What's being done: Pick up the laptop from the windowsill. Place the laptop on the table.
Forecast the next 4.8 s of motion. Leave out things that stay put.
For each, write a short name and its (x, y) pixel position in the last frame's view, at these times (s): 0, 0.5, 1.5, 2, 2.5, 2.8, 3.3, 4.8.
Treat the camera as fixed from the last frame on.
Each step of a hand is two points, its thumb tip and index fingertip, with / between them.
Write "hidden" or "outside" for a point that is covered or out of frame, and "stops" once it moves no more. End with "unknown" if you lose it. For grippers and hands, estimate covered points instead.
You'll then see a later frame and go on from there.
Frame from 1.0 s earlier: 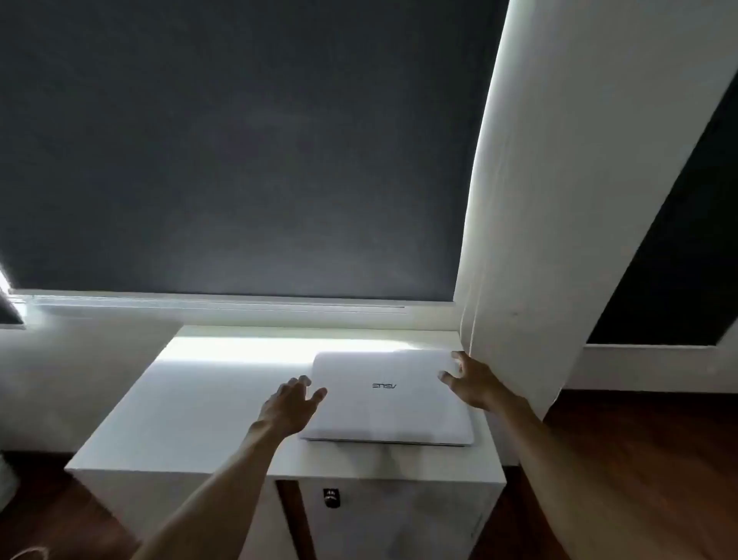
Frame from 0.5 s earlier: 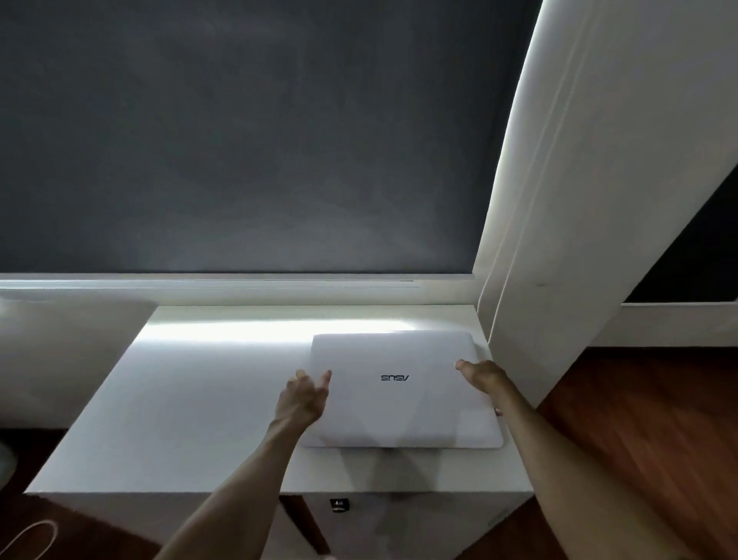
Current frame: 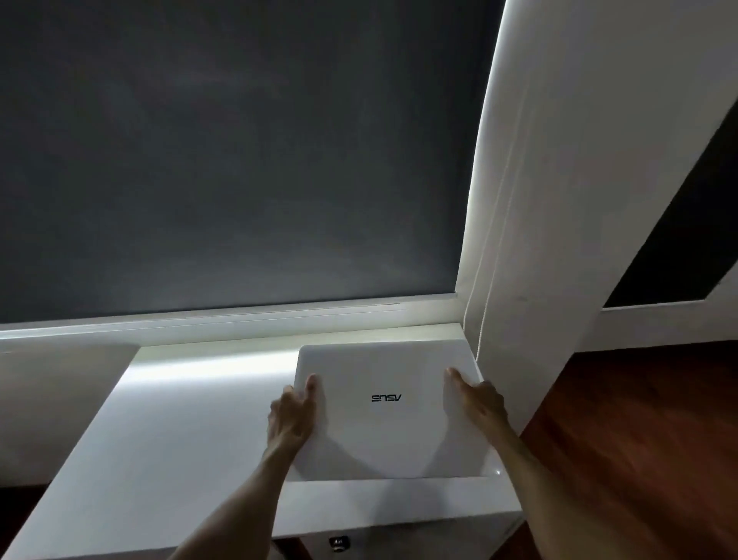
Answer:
white ASUS laptop: (387, 406) (467, 324) hidden hidden hidden hidden outside outside
left hand: (313, 374)/(300, 396) (376, 273)/(363, 293) outside unknown
right hand: (448, 366)/(474, 390) (574, 290)/(579, 314) unknown

